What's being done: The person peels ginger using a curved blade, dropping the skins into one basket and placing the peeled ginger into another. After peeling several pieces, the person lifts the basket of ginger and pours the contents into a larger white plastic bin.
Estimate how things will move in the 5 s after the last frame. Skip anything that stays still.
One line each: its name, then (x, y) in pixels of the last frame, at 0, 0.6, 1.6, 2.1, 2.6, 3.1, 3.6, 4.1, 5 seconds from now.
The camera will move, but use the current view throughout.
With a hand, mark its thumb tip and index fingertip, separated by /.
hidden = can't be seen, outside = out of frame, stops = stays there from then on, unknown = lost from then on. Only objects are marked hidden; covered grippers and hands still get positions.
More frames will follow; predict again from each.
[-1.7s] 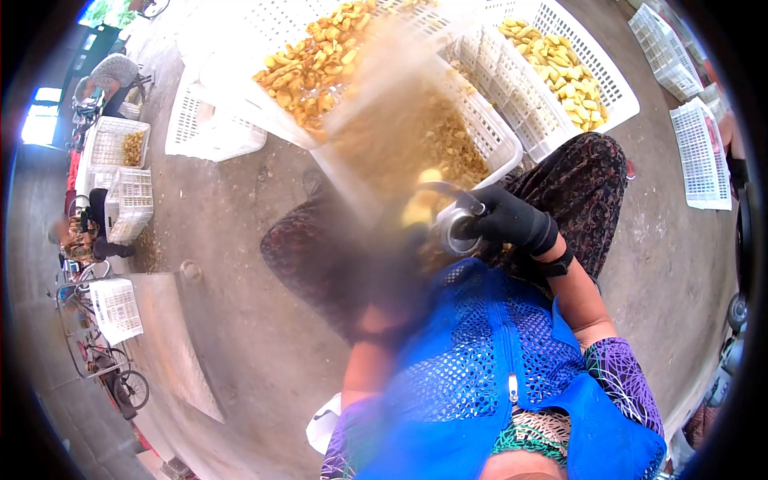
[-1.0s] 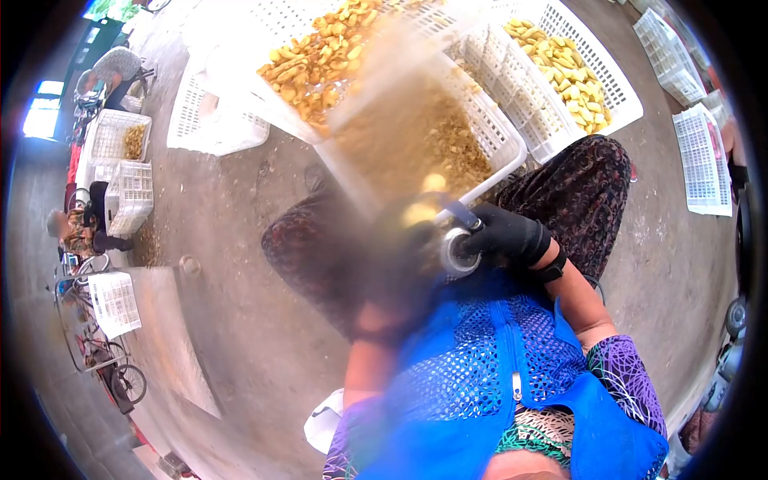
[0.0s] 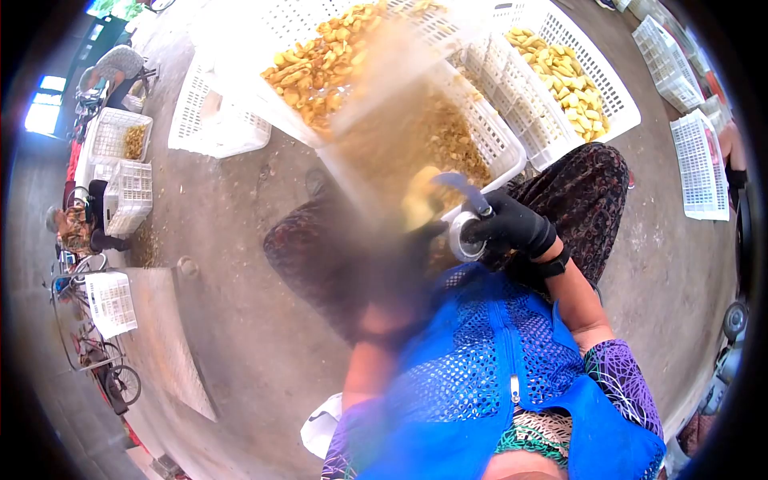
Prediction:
curved peeling knife with round metal fitting: (473, 197) (459, 212) (497, 162) (490, 131) (500, 123) (498, 123) (484, 141) (473, 151) (482, 140)
left hand: (404, 218)/(429, 201) (445, 233)/(430, 202) (453, 235)/(430, 201) (454, 230)/(432, 199) (456, 224)/(433, 196) unknown
right hand: (470, 224)/(458, 214) (449, 237)/(447, 230) (471, 195)/(469, 176) (471, 151)/(473, 148) (477, 145)/(477, 143) (476, 156)/(478, 153) (464, 167)/(461, 165) (455, 168)/(452, 161) (472, 159)/(462, 151)

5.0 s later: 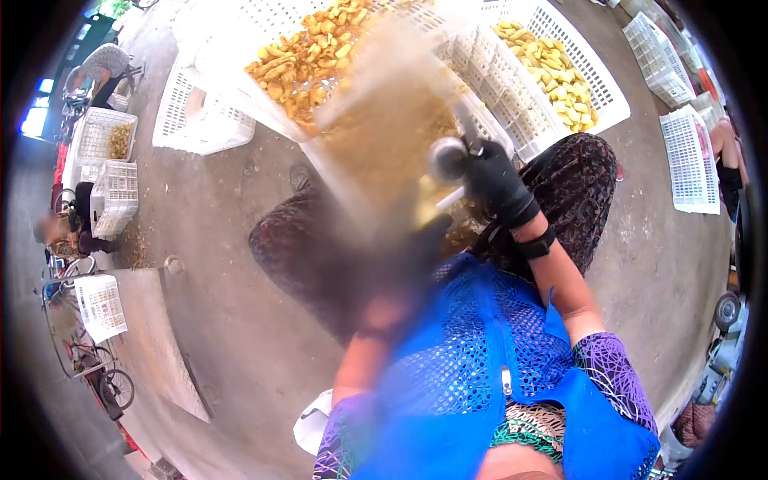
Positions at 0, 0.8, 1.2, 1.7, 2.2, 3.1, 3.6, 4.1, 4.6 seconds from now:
curved peeling knife with round metal fitting: (469, 132) (457, 131) (499, 125) (472, 143) (487, 155) (479, 190) (497, 131) (469, 166) (457, 220)
knobby yellow ginger piece: hidden (409, 200) (412, 196) (423, 207) (417, 216) (391, 219) (420, 210) (385, 192) (411, 195)
right hand: (459, 151)/(449, 143) (439, 166)/(440, 166) (473, 141)/(472, 135) (448, 165)/(442, 153) (457, 182)/(458, 172) (468, 222)/(462, 199) (493, 141)/(497, 137) (477, 181)/(472, 169) (469, 221)/(464, 204)

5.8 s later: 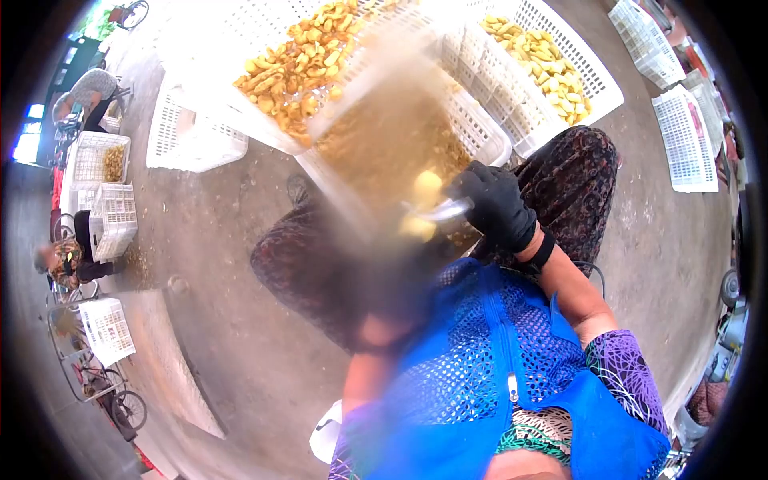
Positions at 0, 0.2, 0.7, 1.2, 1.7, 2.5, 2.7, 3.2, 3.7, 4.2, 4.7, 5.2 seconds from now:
curved peeling knife with round metal fitting: (445, 211) (444, 207) (454, 183) (437, 211) (440, 202) (452, 183) (438, 206) (447, 175) (442, 204) (450, 173) (436, 202) (478, 147)
right hand: (459, 193)/(455, 190) (459, 183)/(459, 180) (452, 186)/(459, 179) (448, 206)/(454, 199) (455, 191)/(458, 191) (457, 181)/(464, 171) (453, 191)/(452, 189) (458, 172)/(462, 168) (458, 191)/(459, 183) (466, 173)/(466, 168) (454, 190)/(460, 187) (467, 169)/(466, 161)

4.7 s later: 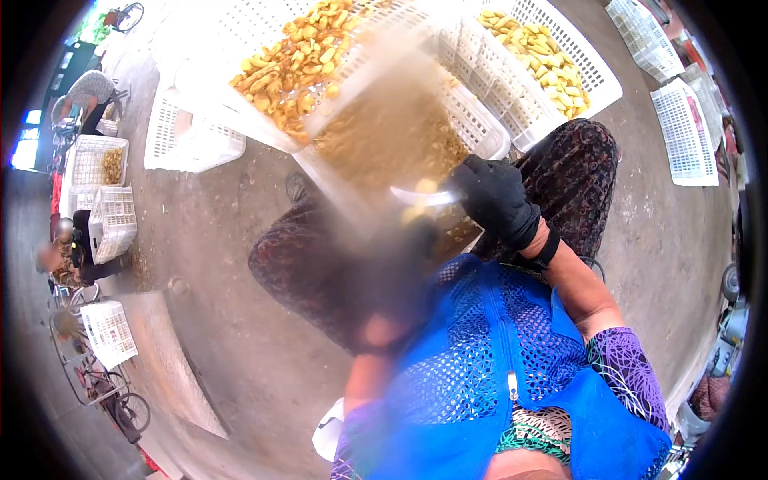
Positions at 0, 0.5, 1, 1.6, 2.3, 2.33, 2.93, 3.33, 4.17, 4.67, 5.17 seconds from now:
curved peeling knife with round metal fitting: (434, 198) (476, 141) (444, 214) (443, 216) (478, 142) (478, 142) (483, 134) (484, 136) (466, 164) (435, 195) (432, 205)
knobby yellow ginger piece: hidden hidden hidden hidden hidden hidden hidden (436, 199) (415, 194) stops
right hand: (453, 186)/(458, 183) (466, 164)/(464, 155) (453, 200)/(463, 194) (455, 199)/(460, 195) (453, 167)/(452, 171) (456, 157)/(453, 166) (468, 149)/(461, 161) (469, 150)/(457, 161) (458, 169)/(462, 164) (451, 184)/(456, 178) (451, 193)/(452, 187)

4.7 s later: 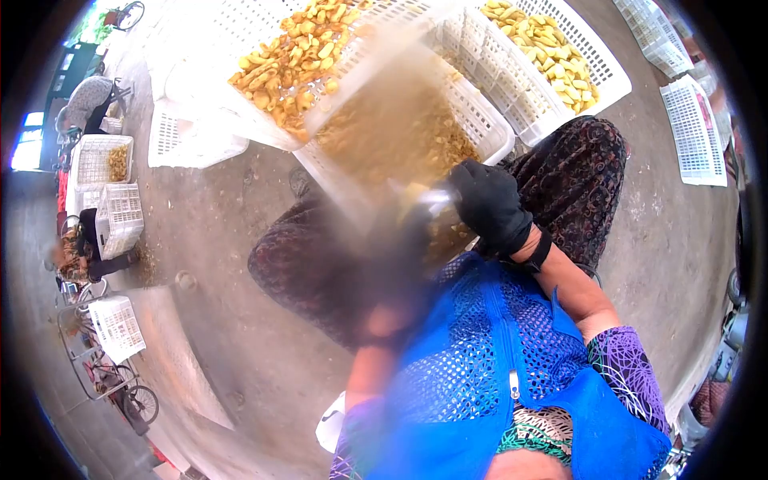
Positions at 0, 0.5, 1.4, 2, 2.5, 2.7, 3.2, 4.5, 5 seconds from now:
curved peeling knife with round metal fitting: (433, 196) (431, 206) (466, 195) (513, 114) (540, 96) (540, 98) (570, 81) (463, 14) (453, 22)
knobby yellow ginger piece: (414, 198) (416, 198) (422, 205) (429, 186) (601, 0) hidden hidden hidden hidden
left hand: (420, 204)/(412, 193) (415, 206)/(407, 196) (424, 227)/(425, 213) (425, 186)/(430, 178) outside (507, 69)/(504, 49) (415, 142)/(416, 134) (282, 57)/(260, 66) (315, 30)/(296, 20)
right hand: (450, 184)/(455, 178) (450, 193)/(452, 187) (453, 202)/(455, 188) (525, 124)/(518, 130) (554, 107)/(542, 126) (550, 111)/(538, 128) (535, 95)/(533, 94) (445, 32)/(444, 31) (435, 39)/(436, 37)

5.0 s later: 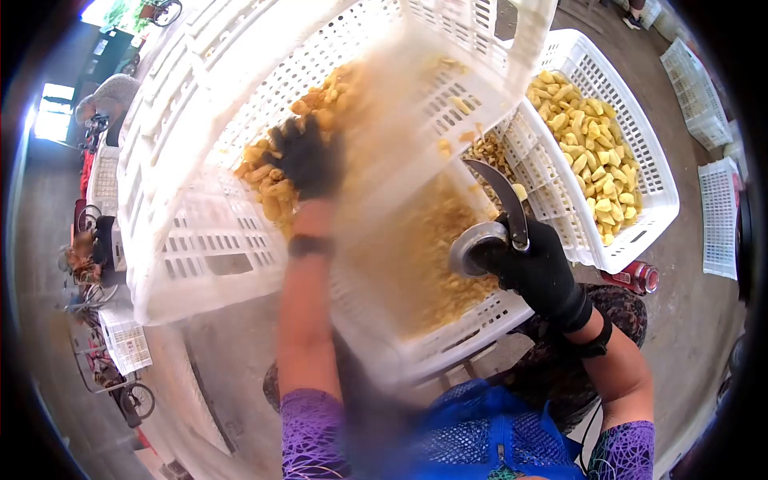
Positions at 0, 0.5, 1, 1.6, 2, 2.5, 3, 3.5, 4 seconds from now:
curved peeling knife with round metal fitting: (512, 212) (519, 207) (507, 217) (471, 191) (466, 197) (458, 207) (447, 225) (516, 194) (507, 186)
small unpeeled ginger piece: hidden hidden hidden hidden hidden (351, 114) (353, 112) (359, 110) (431, 251)
left hand: (333, 129)/(310, 111) (379, 114)/(363, 105) (362, 104)/(346, 86) (371, 84)/(360, 75) (353, 106)/(344, 90) (357, 119)/(354, 101) (351, 123)/(349, 99) (372, 118)/(367, 87) (441, 281)/(449, 230)
right hand: (480, 247)/(483, 232) (493, 242)/(501, 224) (486, 249)/(486, 239) (475, 220)/(465, 200) (464, 237)/(465, 219) (459, 248)/(455, 229) (452, 252)/(455, 214) (479, 221)/(476, 200) (501, 200)/(491, 182)

